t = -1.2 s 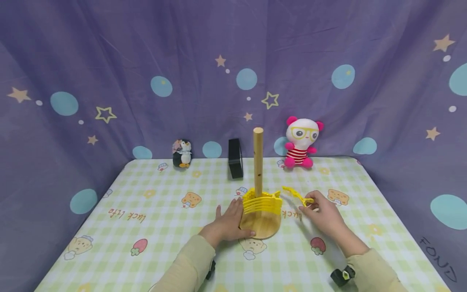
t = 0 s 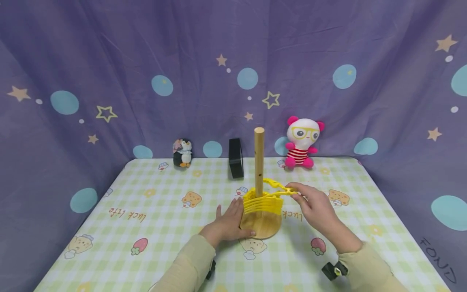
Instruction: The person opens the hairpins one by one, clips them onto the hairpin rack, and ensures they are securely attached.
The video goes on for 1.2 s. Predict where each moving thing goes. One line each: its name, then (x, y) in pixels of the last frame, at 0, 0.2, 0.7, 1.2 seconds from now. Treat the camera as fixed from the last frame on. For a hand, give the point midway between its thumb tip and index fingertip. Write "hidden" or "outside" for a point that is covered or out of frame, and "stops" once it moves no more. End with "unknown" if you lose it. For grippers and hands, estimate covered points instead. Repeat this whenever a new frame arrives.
yellow hair clip: (277, 190) (268, 190) (263, 192) (264, 192)
right hand: (283, 191) (274, 192) (266, 191) unknown

